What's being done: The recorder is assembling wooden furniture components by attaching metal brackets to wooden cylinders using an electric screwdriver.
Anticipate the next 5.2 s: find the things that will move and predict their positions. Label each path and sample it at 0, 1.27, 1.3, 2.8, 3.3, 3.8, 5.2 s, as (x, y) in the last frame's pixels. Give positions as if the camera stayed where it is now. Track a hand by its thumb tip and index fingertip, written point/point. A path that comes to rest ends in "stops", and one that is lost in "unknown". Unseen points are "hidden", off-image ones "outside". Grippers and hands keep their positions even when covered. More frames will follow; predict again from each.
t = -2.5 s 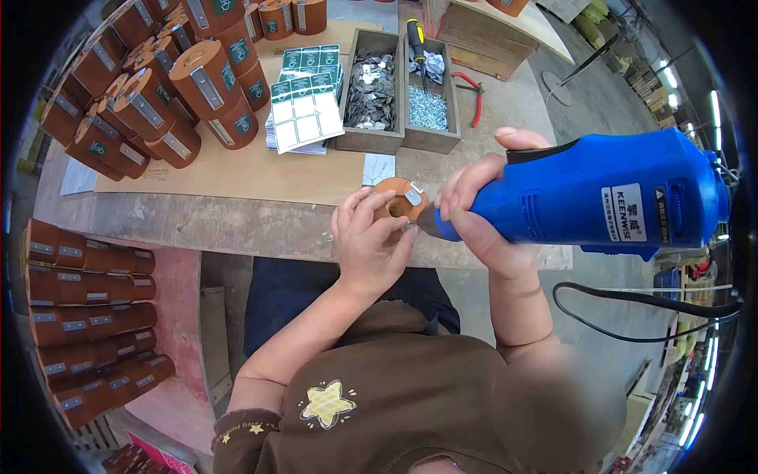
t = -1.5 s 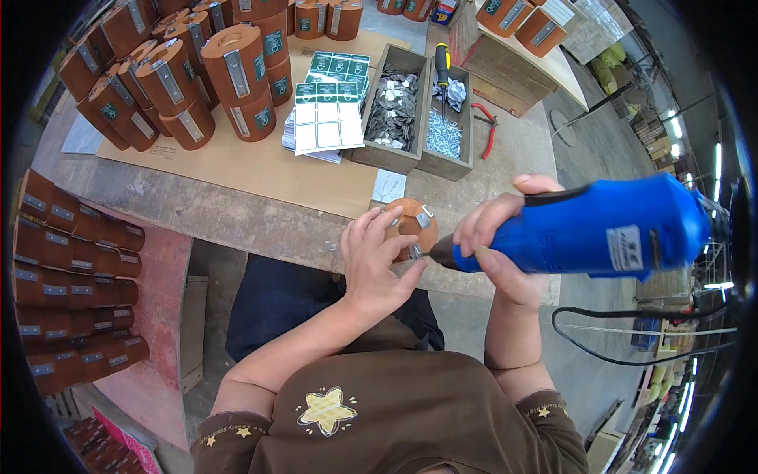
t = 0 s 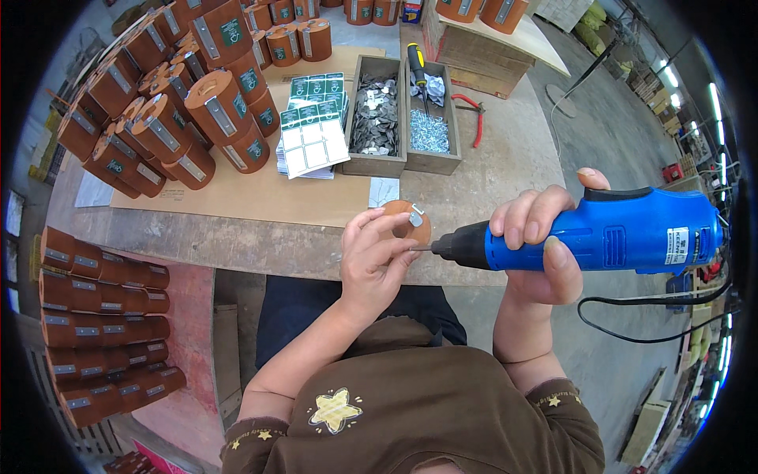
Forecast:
blue electric screwdriver: (586, 235) (584, 242) (584, 242) (539, 203) (532, 190) (537, 157) (543, 220)
left hand: (413, 253)/(410, 242) (412, 269)/(405, 249) (412, 268)/(405, 249) (415, 253)/(408, 249) (414, 250)/(408, 248) (411, 250)/(403, 241) (407, 266)/(392, 221)
right hand: (555, 246)/(587, 157) (509, 254)/(563, 174) (506, 253)/(561, 173) (441, 232)/(477, 165) (437, 221)/(472, 164) (433, 204)/(446, 173) (538, 214)/(538, 193)

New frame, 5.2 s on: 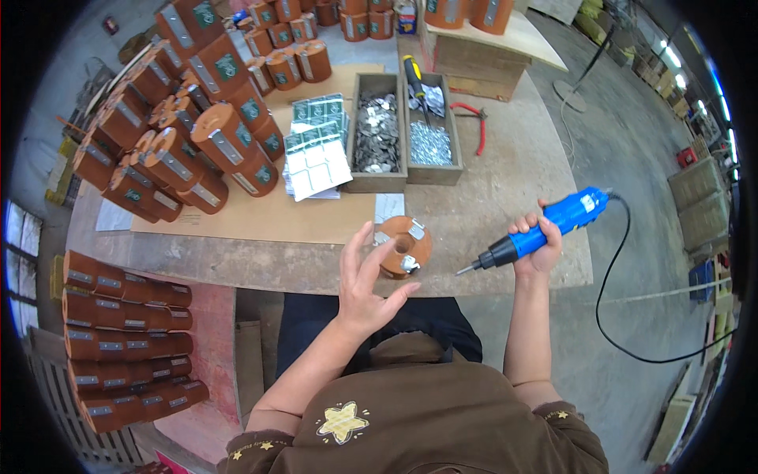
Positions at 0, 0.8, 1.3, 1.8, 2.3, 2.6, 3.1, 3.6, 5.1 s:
blue electric screwdriver: (548, 226) (523, 234) (523, 235) (524, 236) (528, 241) (526, 236) (529, 239) stops
wooden cylinder with metal brackets: (403, 246) (320, 244) (116, 258) (83, 212) (157, 64) (180, 53) (176, 63) (162, 50) (128, 42)
left hand: (409, 283)/(390, 242) (347, 280)/(315, 251) (139, 283)/(102, 270) (91, 234)/(67, 221) (162, 68)/(147, 60) (188, 49)/(173, 45) (181, 48)/(171, 44) (157, 34)/(148, 28) (123, 44)/(108, 56)
right hand: (542, 221)/(542, 199) (521, 225)/(519, 211) (521, 226)/(519, 212) (523, 227)/(521, 213) (528, 231)/(528, 219) (523, 226)/(521, 218) (527, 231)/(525, 221) (527, 234)/(525, 221) (523, 237)/(522, 222)

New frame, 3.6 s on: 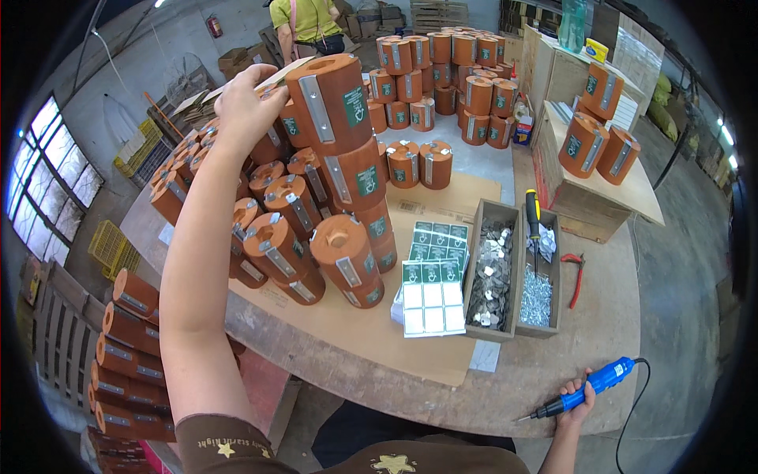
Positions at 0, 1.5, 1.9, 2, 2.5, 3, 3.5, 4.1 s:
wooden cylinder with metal brackets: (288, 116) (242, 79) outside (568, 97) (398, 107) (363, 130) (381, 126) (377, 139)
left hand: (283, 91)/(271, 76) (236, 80)/(215, 85) outside (535, 97)/(512, 53) (390, 102)/(376, 91) (364, 119)/(346, 110) (389, 104)/(360, 87) (546, 271)/(548, 258)

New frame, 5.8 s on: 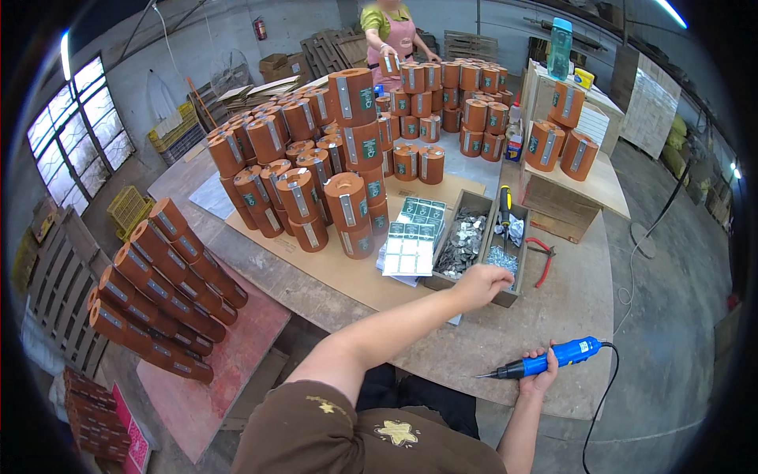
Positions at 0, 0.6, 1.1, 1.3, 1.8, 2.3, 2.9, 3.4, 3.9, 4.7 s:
blue electric screwdriver: (548, 359) (557, 361) (553, 379) (549, 386) (551, 419) (562, 397) (575, 407) (579, 398) (577, 390) (584, 393)
wooden cylinder with metal brackets: (347, 201) (347, 201) (347, 201) (347, 201) (347, 201) (347, 201) (349, 197) (417, 308) (441, 346) (441, 343)
small silver screw: hidden (433, 363) (433, 377) (430, 378) (437, 401) (437, 397) (457, 396) (466, 390) stops
left hand: (505, 285)/(509, 280) (433, 356)/(437, 369) (429, 368)/(429, 386) (428, 369)/(426, 387) (435, 394)/(430, 408) (424, 329)/(425, 311) (369, 208)/(339, 184) (416, 336)/(402, 295) (433, 374)/(438, 338) (456, 274)/(461, 268)
right hand: (552, 351)/(554, 340) (573, 351)/(574, 330) (556, 384)/(576, 338) (549, 398)/(582, 342) (521, 445)/(578, 386) (570, 413)/(602, 352) (585, 420)/(618, 365) (593, 411)/(622, 357) (589, 402)/(613, 351) (589, 406)/(615, 355)

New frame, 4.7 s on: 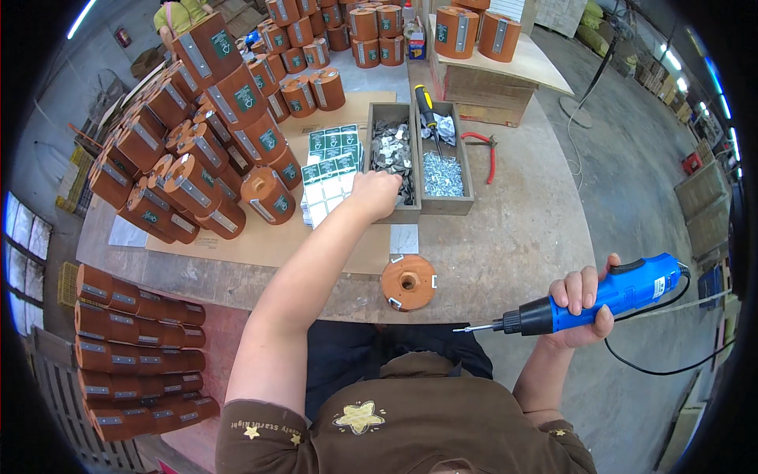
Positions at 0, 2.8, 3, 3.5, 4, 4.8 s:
blue electric screwdriver: (595, 299) (597, 303) (593, 301) (574, 293) (562, 268) (533, 221)
small silver screw: (458, 331) (475, 330) (466, 332) (433, 331) (418, 311) (390, 266)
small flat metal tab: hidden (394, 175) (392, 240) (398, 254) (402, 257) (405, 259)
left hand: (394, 194)/(397, 184) (392, 178)/(390, 173) (388, 228)/(392, 222) (395, 254)/(392, 247) (399, 253)/(396, 255) (403, 253)/(399, 255)
right hand: (606, 313)/(616, 249) (616, 314)/(625, 254) (611, 311)/(619, 249) (587, 308)/(596, 232) (567, 284)/(575, 206) (467, 237)/(501, 165)

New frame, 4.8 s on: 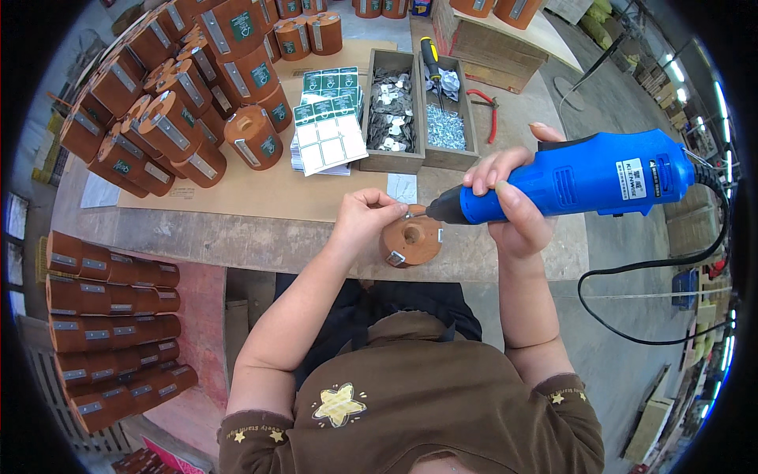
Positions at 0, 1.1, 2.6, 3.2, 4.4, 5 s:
blue electric screwdriver: (571, 180) (553, 161) (545, 134) (541, 124) (533, 108) (524, 107)
left hand: (404, 207)/(398, 209) (406, 207)/(398, 211) (403, 207)/(399, 208) (409, 219)/(406, 210) (412, 231)/(401, 206) (410, 232)/(402, 209)
right hand: (503, 189)/(539, 119) (452, 183)/(489, 107) (428, 177)/(459, 106) (427, 172)/(455, 104) (429, 162)/(453, 104) (421, 168)/(442, 108)

